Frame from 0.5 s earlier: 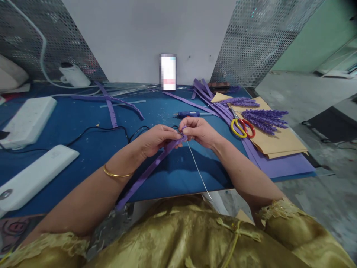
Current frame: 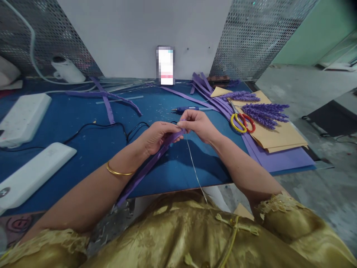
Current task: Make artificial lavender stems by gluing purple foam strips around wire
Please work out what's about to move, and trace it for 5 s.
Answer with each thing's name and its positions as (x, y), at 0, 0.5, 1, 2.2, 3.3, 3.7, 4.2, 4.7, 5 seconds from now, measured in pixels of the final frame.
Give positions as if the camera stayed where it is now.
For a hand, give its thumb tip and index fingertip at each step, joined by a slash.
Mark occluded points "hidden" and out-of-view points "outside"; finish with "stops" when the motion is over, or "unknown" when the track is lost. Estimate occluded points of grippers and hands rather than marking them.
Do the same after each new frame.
thin wire stem: (194, 167) (188, 161) (192, 149) (194, 151) (184, 163) (183, 167) (181, 166) (179, 167) (178, 166)
left hand: (182, 130)/(183, 132) (180, 124)/(177, 127) (175, 117)/(173, 117) (176, 112)/(172, 118) (186, 124)/(183, 126) (184, 126)/(184, 131) (181, 129)/(179, 133) stops
right hand: (174, 124)/(183, 124) (179, 111)/(179, 119) (173, 125)/(171, 131) (173, 129)/(171, 134) (181, 122)/(174, 116) (184, 119)/(179, 113) (179, 123)/(178, 121) (177, 123)/(175, 121) (175, 123)/(174, 122)

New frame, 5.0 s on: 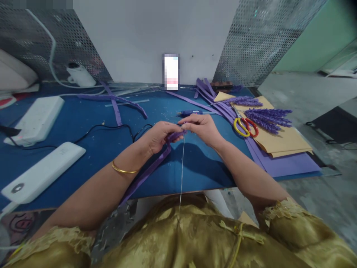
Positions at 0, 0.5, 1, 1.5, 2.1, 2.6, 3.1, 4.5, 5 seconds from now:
purple foam strip: (162, 156) (157, 160) (154, 153) (156, 155) (161, 159) (160, 156) (157, 154) (154, 152) (154, 152)
thin wire stem: (182, 168) (182, 172) (184, 156) (191, 155) (199, 146) (199, 147) (198, 139) (171, 121) (167, 117)
blue hot glue gun: (187, 113) (187, 113) (187, 113) (187, 113) (187, 113) (194, 116) (205, 99) (179, 123) (180, 123)
left hand: (185, 132)/(184, 134) (187, 132)/(183, 136) (175, 116)/(174, 118) (177, 114)/(176, 119) (177, 113)/(177, 117) (172, 115)/(177, 120) (166, 111)/(170, 114) (164, 106)/(164, 108) (164, 106)/(164, 108)
right hand: (181, 127)/(179, 125) (180, 125)/(175, 126) (174, 131)/(173, 138) (175, 133)/(174, 137) (180, 129)/(177, 135) (195, 115)/(201, 124) (198, 108)/(200, 107) (178, 130)/(182, 129) (178, 131)/(182, 126)

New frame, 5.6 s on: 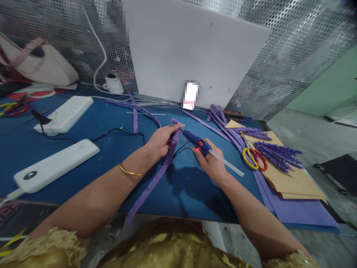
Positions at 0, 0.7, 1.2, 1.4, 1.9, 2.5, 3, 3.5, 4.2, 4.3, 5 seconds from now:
purple foam strip: (165, 165) (164, 166) (164, 166) (164, 166) (163, 166) (162, 166) (164, 164) (166, 168) (175, 149) (175, 147) (176, 141)
thin wire stem: (183, 132) (182, 131) (183, 130) (183, 131) (183, 130) (184, 133) (196, 147) (203, 155) (212, 141) (209, 143) (199, 136)
blue hot glue gun: (198, 142) (198, 143) (198, 144) (197, 144) (196, 145) (195, 147) (218, 129) (206, 137) (205, 130) stops
left hand: (185, 123)/(183, 125) (183, 123)/(182, 125) (183, 122)/(182, 125) (183, 122)/(182, 125) (182, 121)/(181, 123) (182, 120)/(180, 124) (177, 121)/(179, 123) (182, 125)/(186, 126) (198, 106)/(198, 110) (198, 108)/(197, 112) (200, 114)/(197, 117)
right hand: (193, 148)/(197, 147) (193, 149)/(197, 150) (192, 149)/(197, 151) (192, 149)/(197, 151) (192, 150)/(196, 151) (190, 152)/(194, 151) (216, 130)/(209, 136) (205, 138)/(204, 140) (199, 113)/(196, 119) (196, 104)/(189, 108) (196, 110)/(190, 109)

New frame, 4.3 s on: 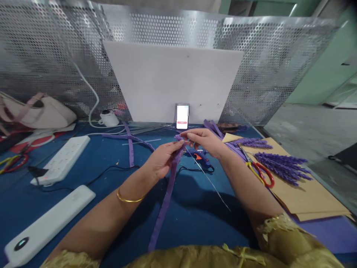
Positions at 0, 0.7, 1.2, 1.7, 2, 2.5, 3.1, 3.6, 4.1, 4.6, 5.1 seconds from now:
purple foam strip: (170, 185) (170, 178) (170, 178) (170, 178) (170, 178) (170, 178) (170, 180) (170, 178) stops
thin wire stem: (205, 175) (194, 169) (193, 169) (197, 167) (197, 168) (195, 167) (195, 172) (195, 160) (195, 167) stops
left hand: (188, 140)/(188, 143) (191, 145)/(189, 146) (189, 146)/(190, 148) (190, 150)/(189, 153) (190, 150)/(189, 154) (190, 151)/(189, 152) (187, 151)/(187, 155) (187, 148)/(188, 149) (186, 145)/(187, 146) (189, 145)/(189, 147) (185, 145)/(185, 152)
right hand: (185, 135)/(180, 137) (186, 141)/(181, 139) (189, 141)/(184, 139) (188, 143)/(186, 143) (185, 146)/(187, 145) (181, 146)/(187, 144) (178, 144)/(185, 144) (183, 141)/(181, 140) (184, 139)/(187, 139) stops

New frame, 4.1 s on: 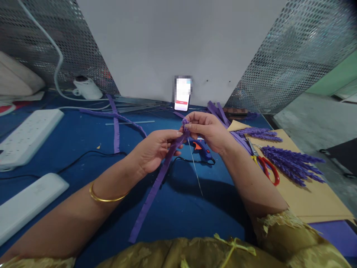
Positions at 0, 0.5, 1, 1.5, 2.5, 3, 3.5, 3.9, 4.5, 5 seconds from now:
purple foam strip: (160, 176) (159, 175) (159, 175) (162, 166) (176, 151) (165, 162) (164, 162) (168, 158) (165, 161) (164, 163)
left hand: (184, 134)/(186, 135) (189, 134)/(187, 136) (183, 133)/(182, 142) (183, 128)/(185, 129) (177, 130)/(172, 146) (181, 128)/(180, 132) (177, 123)/(179, 130) (181, 123)/(183, 127) (170, 114)/(168, 132) (155, 106)/(153, 98)

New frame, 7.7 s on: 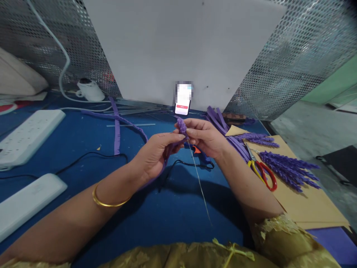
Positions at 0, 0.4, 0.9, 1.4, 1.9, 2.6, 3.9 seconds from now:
purple foam strip: (171, 147) (171, 150) (184, 138) (184, 127) (167, 117) (154, 149) (143, 133)
thin wire stem: (198, 177) (191, 176) (188, 165) (185, 163) (191, 165) (175, 134) (180, 122)
left hand: (188, 137)/(186, 135) (185, 137)/(185, 141) (186, 138)/(186, 146) (185, 140)/(183, 146) (173, 124)/(171, 127) (176, 121)/(175, 124) (158, 104)/(158, 108)
right hand: (185, 131)/(178, 126) (189, 129)/(185, 124) (183, 132)/(190, 128) (177, 132)/(186, 129) (172, 135)/(173, 142) (178, 138)/(175, 143) (202, 122)/(208, 132)

